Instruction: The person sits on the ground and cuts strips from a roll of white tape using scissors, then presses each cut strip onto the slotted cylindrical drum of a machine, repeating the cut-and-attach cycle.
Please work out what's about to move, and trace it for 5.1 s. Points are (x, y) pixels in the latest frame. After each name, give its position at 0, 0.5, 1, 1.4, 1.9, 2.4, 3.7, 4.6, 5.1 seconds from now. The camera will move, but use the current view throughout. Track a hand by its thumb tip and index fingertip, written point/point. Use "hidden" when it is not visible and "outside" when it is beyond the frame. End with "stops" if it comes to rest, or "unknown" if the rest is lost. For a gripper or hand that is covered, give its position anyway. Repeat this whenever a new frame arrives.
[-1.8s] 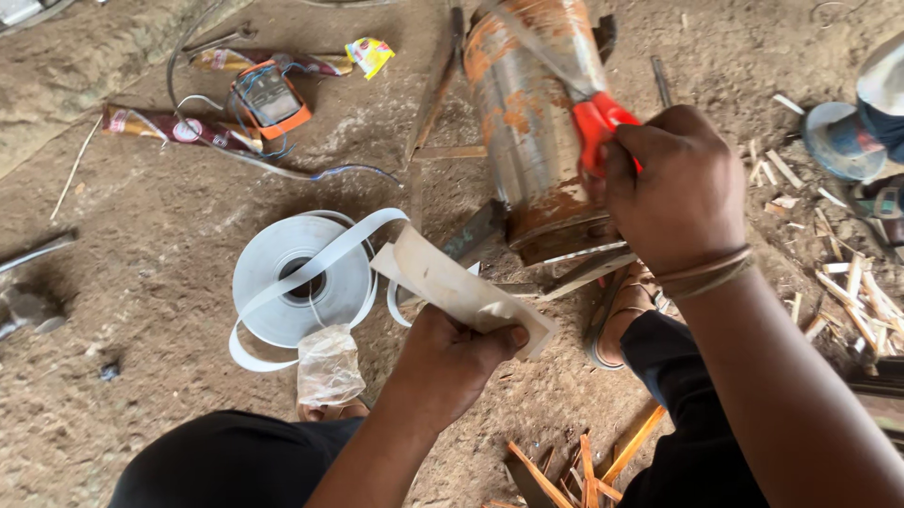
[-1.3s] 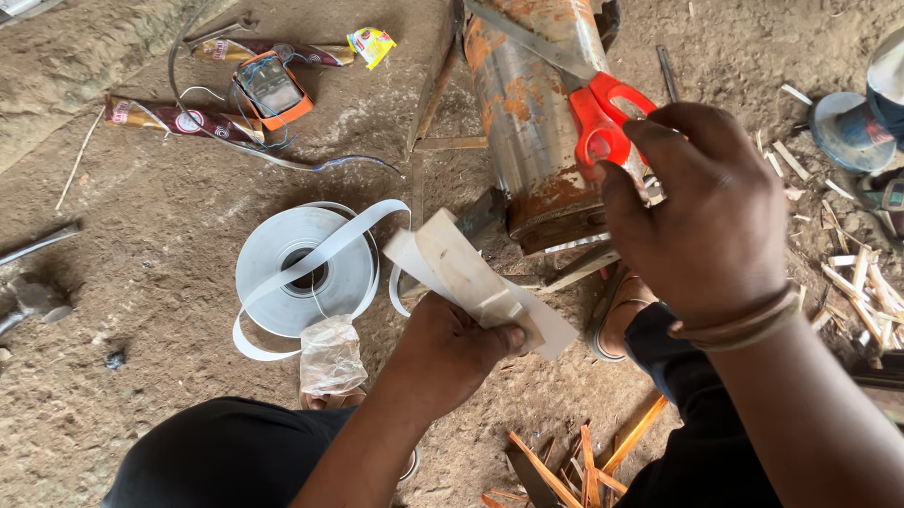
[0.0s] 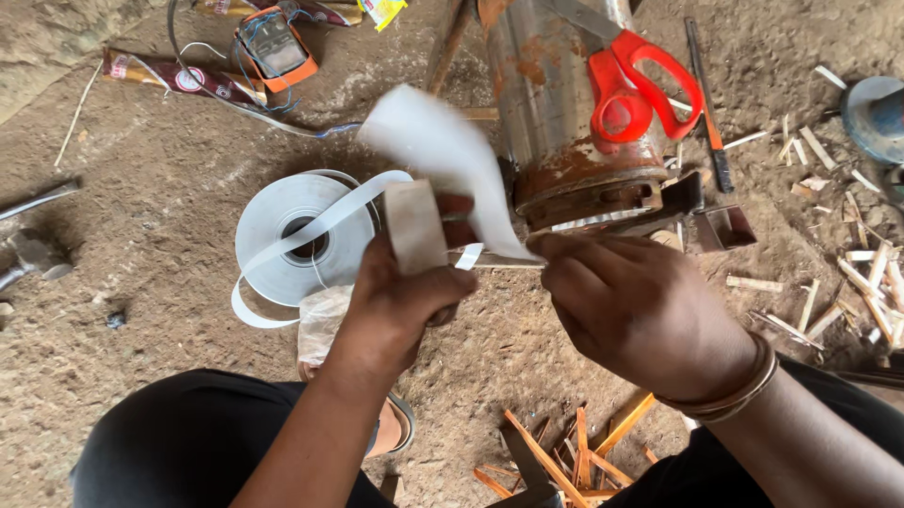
beige curled strip: (415, 229) (348, 201) (434, 230) (470, 251) (461, 261) (465, 275) (438, 267) (514, 289) (508, 254)
cut white tape strip: (452, 155) (472, 254) (523, 286) (552, 297) (538, 321) (549, 330) (572, 272) (579, 355) (548, 328)
left hand: (457, 274)/(456, 219) (439, 229)/(429, 218) (509, 267)/(508, 257) (520, 349)/(523, 307) (533, 344)/(518, 297) (544, 343)/(534, 327) (499, 295)/(499, 302) (549, 311)/(546, 305) (553, 291)/(548, 301)
right hand: (559, 287)/(567, 283) (569, 298)/(555, 263) (506, 323)/(518, 240) (549, 342)/(554, 283) (566, 361)/(553, 319) (583, 372)/(575, 307) (566, 250)/(564, 247) (550, 209)/(555, 208) (548, 208)/(554, 206)

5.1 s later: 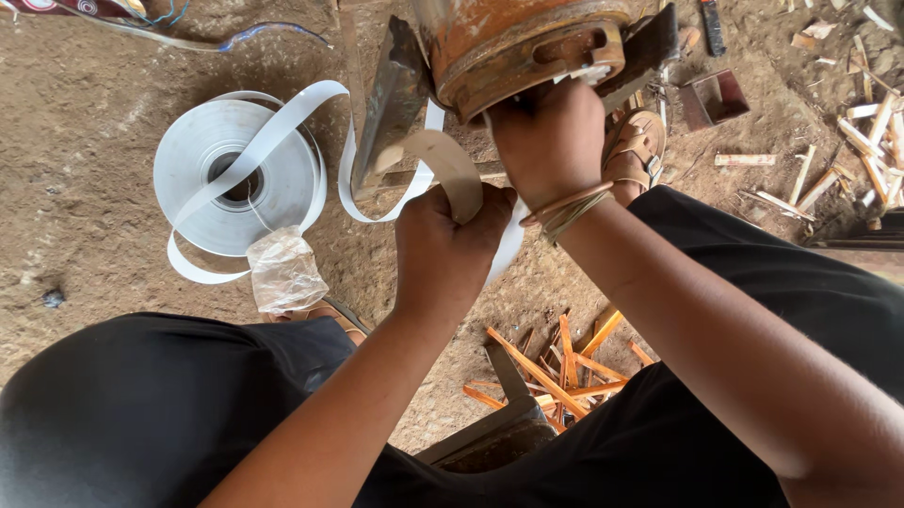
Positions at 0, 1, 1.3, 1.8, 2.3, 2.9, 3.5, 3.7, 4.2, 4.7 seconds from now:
beige curled strip: (445, 158) (451, 165) (446, 172) (447, 179) (432, 174) (416, 170) (424, 175) (421, 171) (424, 172) (415, 176)
cut white tape strip: (508, 240) (507, 282) (515, 270) (528, 299) (524, 272) (519, 242) (525, 258) (524, 252) (505, 178) (495, 129)
left hand: (503, 196)/(501, 209) (496, 192)/(498, 210) (499, 201)/(508, 205) (499, 200)/(504, 189) (490, 198)/(491, 193) (469, 196)/(480, 201) (471, 199)/(485, 203) (468, 199)/(482, 202) (472, 203)/(486, 208) (462, 209)/(473, 215)
right hand: (491, 93)/(501, 90) (480, 130)/(485, 103) (485, 129)/(478, 99) (484, 115)/(481, 103) (488, 112)/(488, 111) (490, 131)/(491, 132) (490, 125)/(493, 126) (491, 122)/(491, 119) (499, 125)/(498, 138) (498, 130)/(498, 143)

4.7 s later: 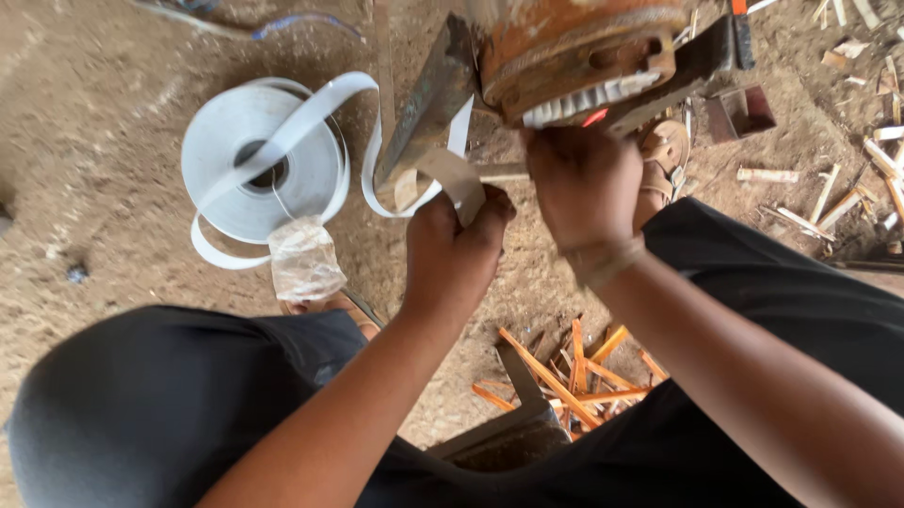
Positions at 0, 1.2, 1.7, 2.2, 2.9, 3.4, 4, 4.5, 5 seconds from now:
red-handled scissors: hidden outside outside outside outside outside outside (706, 26) (753, 48)
beige curled strip: (449, 172) (457, 175) (447, 177) (450, 182) (458, 184) (496, 151) (397, 219) (481, 216) (542, 232)
cut white tape strip: (531, 130) hidden (531, 127) (528, 121) (522, 114) hidden hidden hidden hidden
left hand: (494, 208)/(504, 214) (499, 202)/(496, 215) (492, 211)/(493, 231) (495, 217)/(496, 228) (495, 220)/(495, 234) (495, 210)/(503, 213) (346, 233)/(342, 227) (441, 221)/(449, 204) (458, 244)/(466, 239)
right hand: (535, 131)/(532, 145) (530, 131)/(533, 130) (534, 145)/(540, 150) (529, 132)/(529, 146) (523, 128)/(522, 137) (676, 50)/(693, 49) outside (692, 63)/(714, 53) (750, 112)/(728, 102)

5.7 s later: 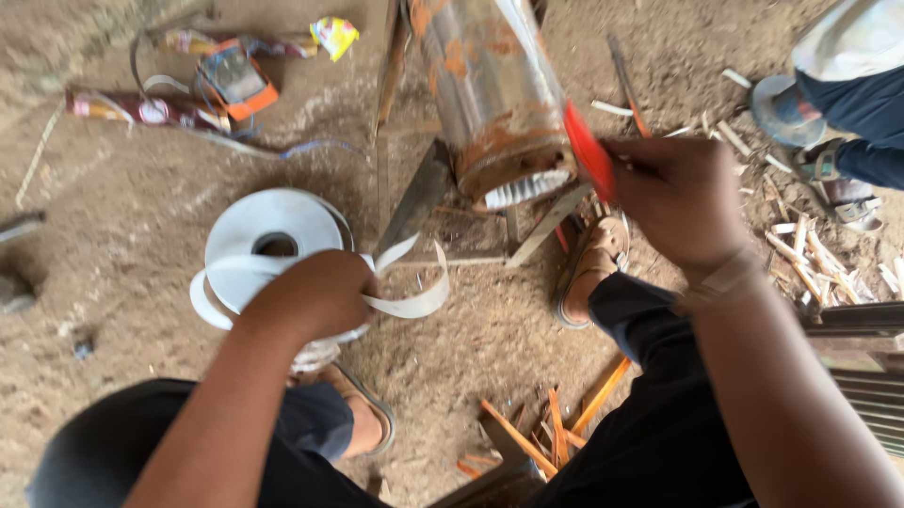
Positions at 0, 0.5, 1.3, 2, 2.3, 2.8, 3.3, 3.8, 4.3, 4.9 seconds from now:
red-handled scissors: (572, 120) (522, 75) (528, 75) (509, 70) stops
beige curled strip: (424, 299) (439, 264) (466, 269) (485, 238) (415, 226) (383, 144) (405, 216) (453, 190) (457, 224) (441, 259)
roll of white tape: (277, 250) (269, 246) (271, 245) (262, 231) (258, 230) (255, 230) (260, 231) (255, 231) (258, 230) (244, 219)
left hand: (363, 314)/(371, 306) (383, 306)/(393, 302) (413, 312)/(415, 311) (458, 326)/(464, 314) (443, 318)/(449, 307) (417, 248)/(435, 229) (406, 234)/(427, 209) (443, 237)/(427, 218) (455, 247)/(439, 250) (441, 209)/(479, 219)
right hand: (613, 169)/(606, 152) (556, 104)/(557, 95) (557, 107)/(572, 101) (484, 183)/(455, 177) (561, 119)/(543, 119) (475, 210)/(447, 203) (464, 238)/(445, 232) (478, 209)/(467, 189) (482, 217)/(475, 195) (516, 212)/(505, 178)

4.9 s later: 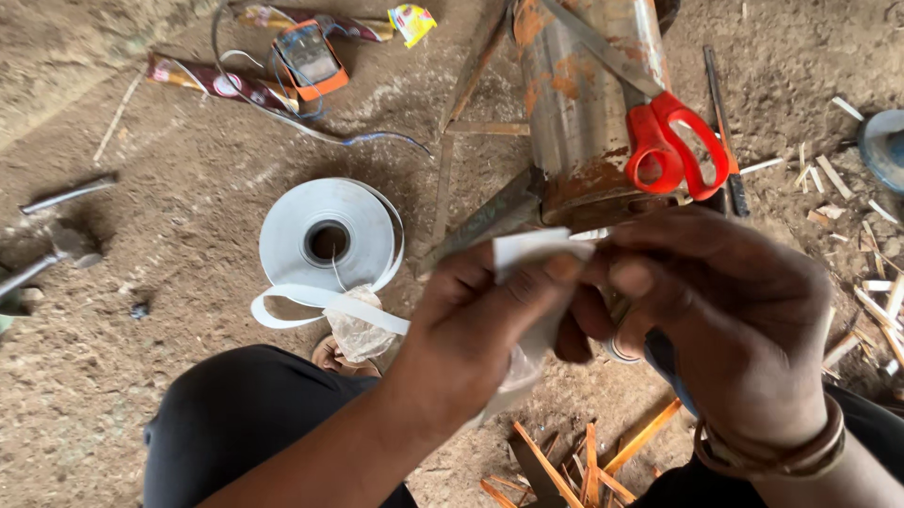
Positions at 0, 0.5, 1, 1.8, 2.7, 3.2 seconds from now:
beige curled strip: (537, 317) (583, 292) (593, 300) (582, 308) (577, 301) (556, 265)
roll of white tape: (326, 241) (346, 235) (354, 235) (370, 237) (385, 226) (386, 228)
left hand: (548, 263)/(586, 276) (604, 315)/(638, 329) (623, 322)/(650, 349) (618, 327)/(640, 343) (605, 316)/(648, 337) (579, 279)/(626, 297)
right hand: (640, 280)/(632, 238) (646, 303)/(650, 275) (630, 307)/(638, 260) (624, 343)/(610, 273) (690, 291)/(657, 270) (701, 309)/(599, 255)

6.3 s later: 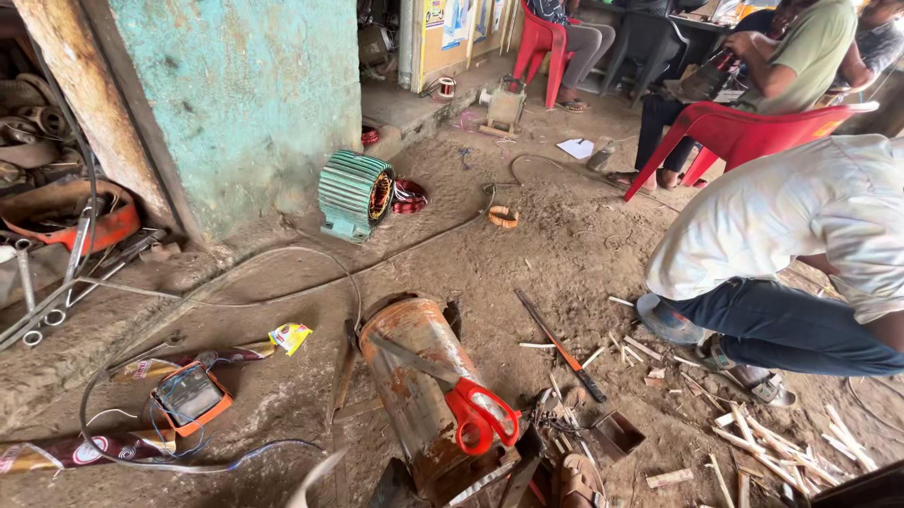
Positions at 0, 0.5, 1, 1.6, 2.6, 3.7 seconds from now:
red-handled scissors: (459, 388) (459, 388) (459, 388) (457, 381) outside outside
beige curled strip: hidden hidden (311, 474) outside outside outside

